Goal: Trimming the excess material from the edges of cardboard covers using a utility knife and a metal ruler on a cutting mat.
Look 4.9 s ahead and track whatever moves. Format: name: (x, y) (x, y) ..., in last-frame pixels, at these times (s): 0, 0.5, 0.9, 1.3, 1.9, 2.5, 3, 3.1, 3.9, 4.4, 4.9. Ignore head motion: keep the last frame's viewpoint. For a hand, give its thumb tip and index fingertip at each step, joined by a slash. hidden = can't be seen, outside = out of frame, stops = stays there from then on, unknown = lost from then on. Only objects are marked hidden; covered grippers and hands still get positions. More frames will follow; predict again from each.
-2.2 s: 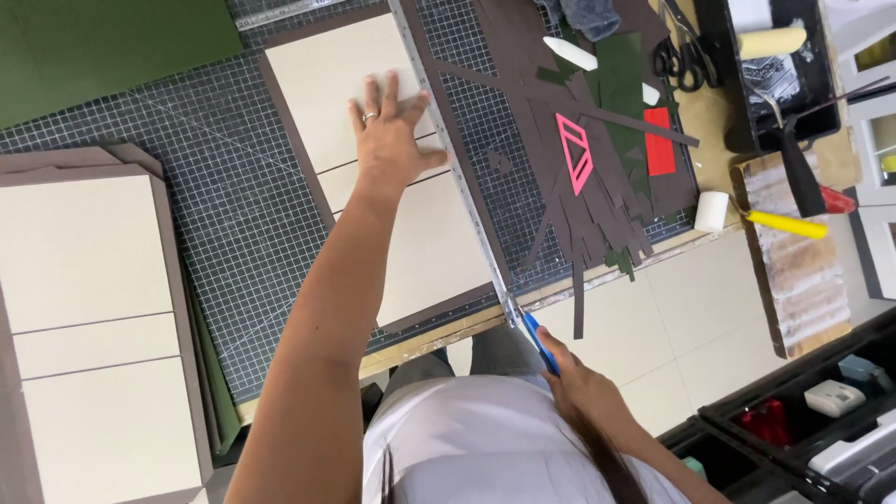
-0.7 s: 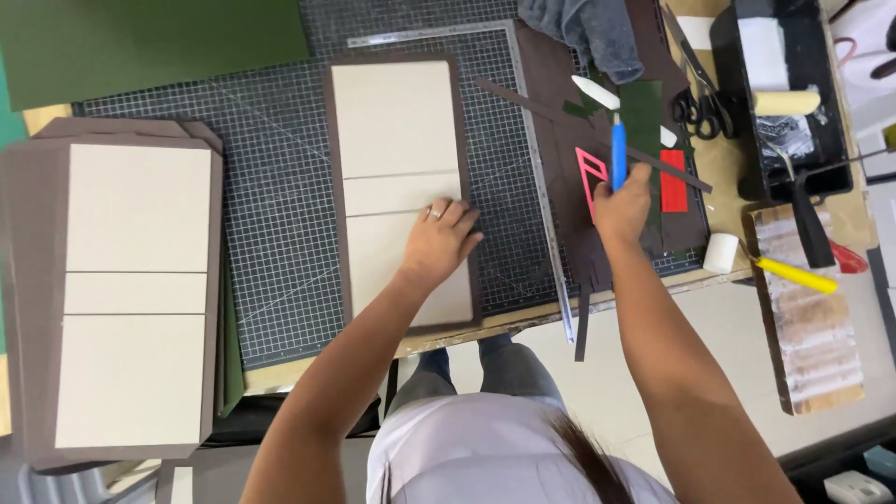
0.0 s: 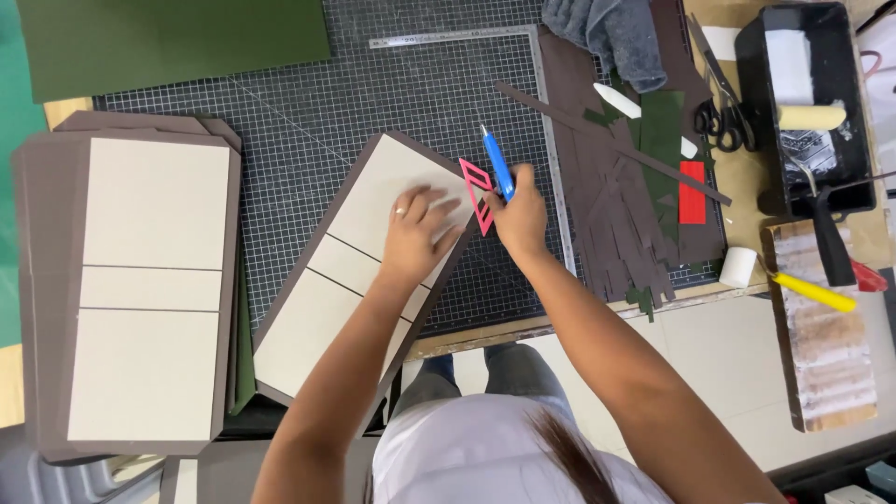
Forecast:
blue utility knife: (498, 165) (515, 185) (510, 225) (521, 258) (578, 211) (483, 161) (551, 163) (551, 174) (497, 173) (501, 175) (537, 221)
pink corner template: (477, 195) (477, 196) (477, 195) (475, 190) (474, 194) (480, 195) (532, 195) (531, 206) (491, 208) (494, 205) (486, 210)
brown and cream cardboard cover: (361, 277) (363, 277) (361, 274) (361, 271) (375, 281) (377, 280) (309, 185) (285, 213) (356, 232) (358, 229) (351, 232)
left hand: (463, 227)/(459, 202) (482, 207)/(475, 180) (480, 209)/(475, 181) (480, 207)/(475, 179) (364, 246)/(346, 217) (273, 404)/(272, 405) (285, 343)/(279, 344) (335, 346)/(331, 347) (494, 237)/(491, 212) (506, 221)/(491, 189) (496, 224)/(486, 195)
right hand: (490, 197)/(509, 176) (505, 208)/(520, 192) (510, 251)/(510, 210) (529, 289)/(523, 249) (559, 241)/(579, 219) (492, 187)/(502, 176) (543, 194)/(561, 184) (540, 204)/(559, 194) (499, 203)/(513, 184) (505, 204)/(516, 185) (535, 247)/(539, 205)

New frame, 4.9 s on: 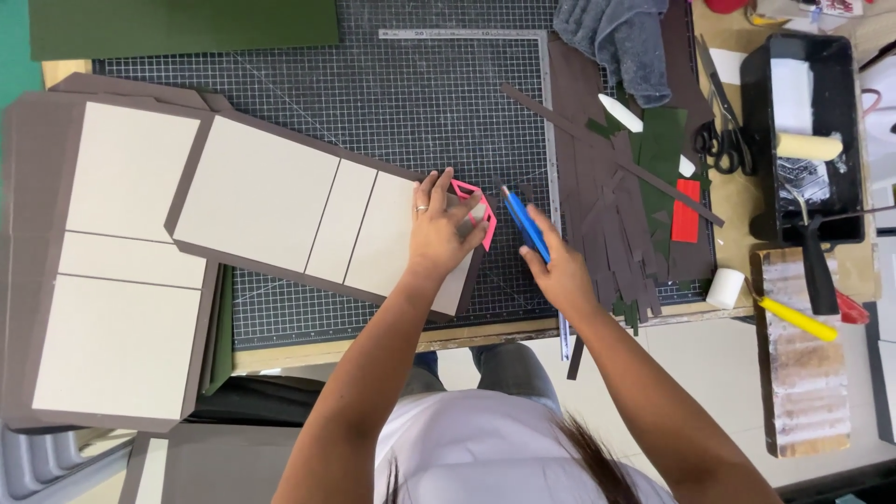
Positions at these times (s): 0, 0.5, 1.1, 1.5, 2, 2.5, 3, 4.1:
blue utility knife: (526, 224) (517, 233) (534, 251) (549, 212) (454, 224) (604, 184) (634, 203) (637, 284)
pink corner template: (477, 210) (479, 209) (479, 212) (484, 215) (447, 237) (569, 226) (608, 230) (612, 220)
brown and cream cardboard cover: (340, 221) (338, 220) (338, 219) (340, 215) (346, 187) (371, 152) (362, 142) (156, 257)
brown and cream cardboard cover: (231, 469) (231, 469) (231, 469) (231, 469) (231, 469) (231, 469) (231, 469) outside
left hand: (487, 225)/(479, 195) (485, 224)/(479, 195) (486, 223)/(480, 194) (481, 254)/(463, 213) (289, 239)/(247, 254) (290, 171)/(264, 172) (277, 148)/(265, 130) outside
right hand: (523, 249)/(529, 208) (525, 263)/(514, 222) (546, 277)/(534, 233) (539, 233)/(558, 221) (465, 244)/(467, 222) (571, 225)/(600, 209) (615, 227)/(641, 222) (612, 292)/(635, 301)

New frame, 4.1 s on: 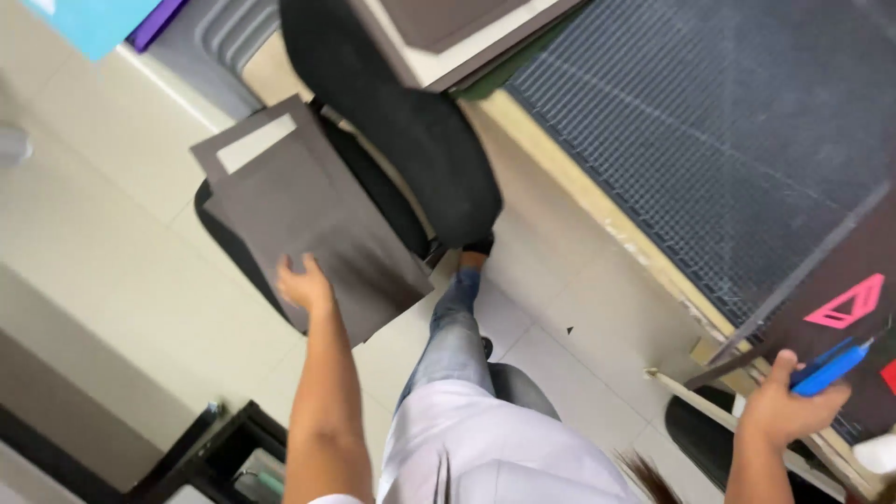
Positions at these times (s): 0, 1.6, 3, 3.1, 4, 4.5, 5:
blue utility knife: (832, 368) (764, 348) (715, 311) (712, 310) (727, 330) (887, 153) (872, 144)
L-shaped metal ruler: (812, 266) (812, 266) (755, 205) (750, 205) stops
brown and cream cardboard cover: (319, 235) (271, 106) (667, 86) stops
left hand: (308, 256)/(286, 260) (331, 56)/(278, 61) (814, 193)/(848, 157) (812, 193)/(839, 162) (798, 198)/(841, 154) (806, 197)/(835, 147) (794, 195)/(832, 149)
right hand: (792, 357)/(811, 380) (727, 346)/(743, 366) (688, 307)/(702, 303) (686, 309)/(697, 302) (711, 325)/(715, 326) (847, 171)/outside (836, 161)/outside

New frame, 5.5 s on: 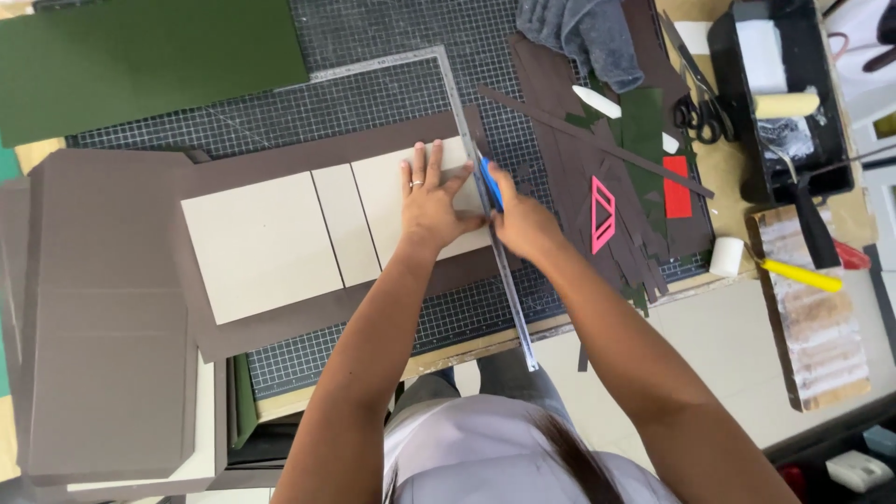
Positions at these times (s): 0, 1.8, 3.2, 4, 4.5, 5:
blue utility knife: (490, 182) (574, 315) (518, 342) (469, 157) (466, 165) (519, 351)
L-shaped metal ruler: (486, 204) (506, 217) (470, 213) stops
brown and cream cardboard cover: (344, 225) hidden (329, 238) stops
right hand: (496, 214)/(491, 168) (550, 347)/(552, 321) (504, 372)/(508, 339) (467, 187)/(474, 146) (469, 197)/(470, 155) (520, 381)/(521, 337)

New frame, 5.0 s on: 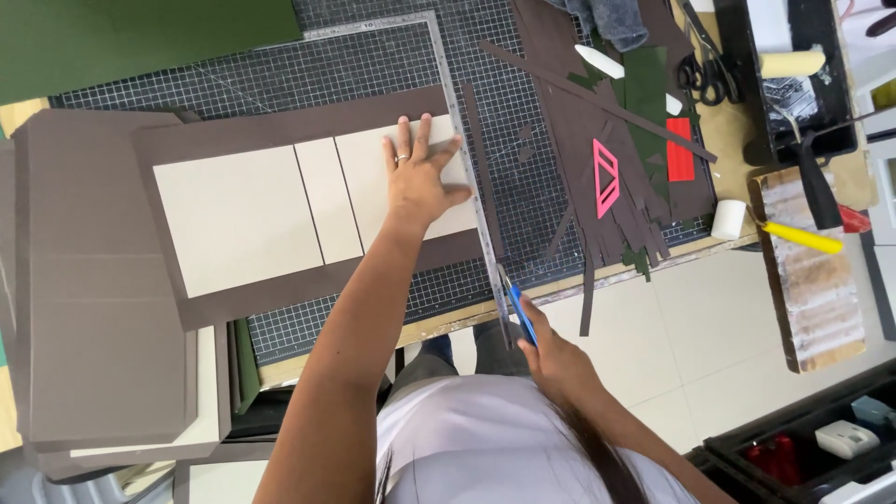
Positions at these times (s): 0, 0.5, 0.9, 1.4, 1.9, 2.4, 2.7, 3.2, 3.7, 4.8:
blue utility knife: (522, 312) (521, 204) (541, 286) (573, 268) (562, 235) (546, 259) (539, 262) (539, 262) (536, 205) (462, 25)
L-shaped metal ruler: (470, 175) (471, 180) (471, 180) (491, 149) (481, 120) (479, 127) (483, 132) (479, 131) (480, 142) (478, 142)
brown and cream cardboard cover: (328, 202) (322, 206) (328, 194) (339, 163) (413, 161) (415, 149) stops
short brown offcut strip: (484, 168) (492, 139) hidden hidden hidden hidden hidden hidden hidden hidden
left hand: (471, 194)/(459, 140) (397, 236)/(373, 208) (254, 298)/(219, 317) (221, 216)/(210, 214) (314, 94)/(295, 84) (478, 113)/(464, 73) (483, 116)/(472, 70) (486, 131)/(467, 73) (480, 136)/(465, 73) (473, 137)/(458, 74)
right hand: (523, 341)/(523, 299) (525, 233)/(528, 190) (525, 310)/(544, 294) (554, 303)/(553, 269) (543, 270)/(544, 243) (527, 283)/(530, 264) (525, 286)/(528, 268) (517, 293)/(539, 287) (507, 232)/(525, 223) (458, 51)/(461, 5)

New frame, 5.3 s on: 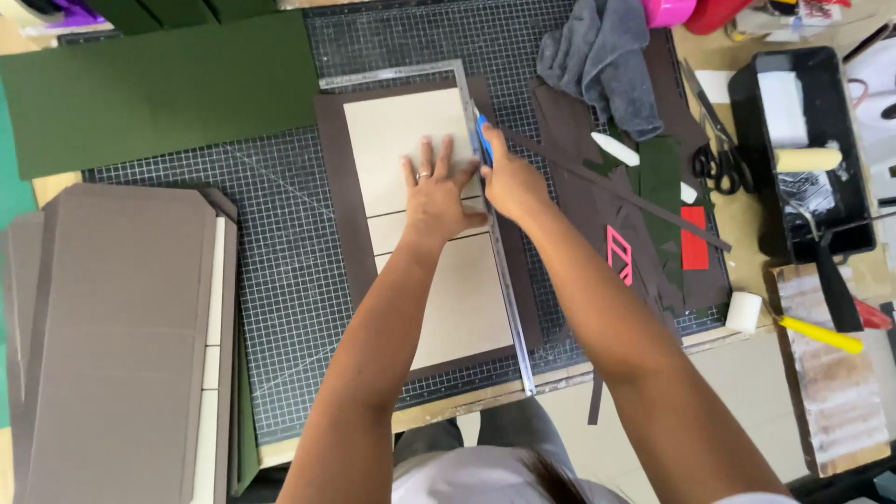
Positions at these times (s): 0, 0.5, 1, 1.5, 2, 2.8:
blue utility knife: (483, 139) (518, 294) (560, 415) (567, 251) (539, 352) (605, 351)
L-shaped metal ruler: (493, 224) (492, 220) (491, 213) (492, 228) (496, 223) (522, 234)
brown and cream cardboard cover: (427, 227) (425, 226) (426, 219) (424, 222) (426, 219) (291, 296)
left hand: (487, 222)/(476, 161) (485, 218)/(476, 157) (485, 218)/(478, 155) (392, 235)/(365, 199) (364, 217)/(329, 206) (258, 253)/(272, 223)
right hand: (485, 169)/(485, 131) (519, 329)/(521, 287) (560, 448)/(559, 394) (558, 278)/(570, 235) (523, 387)/(543, 376) (568, 386)/(590, 373)

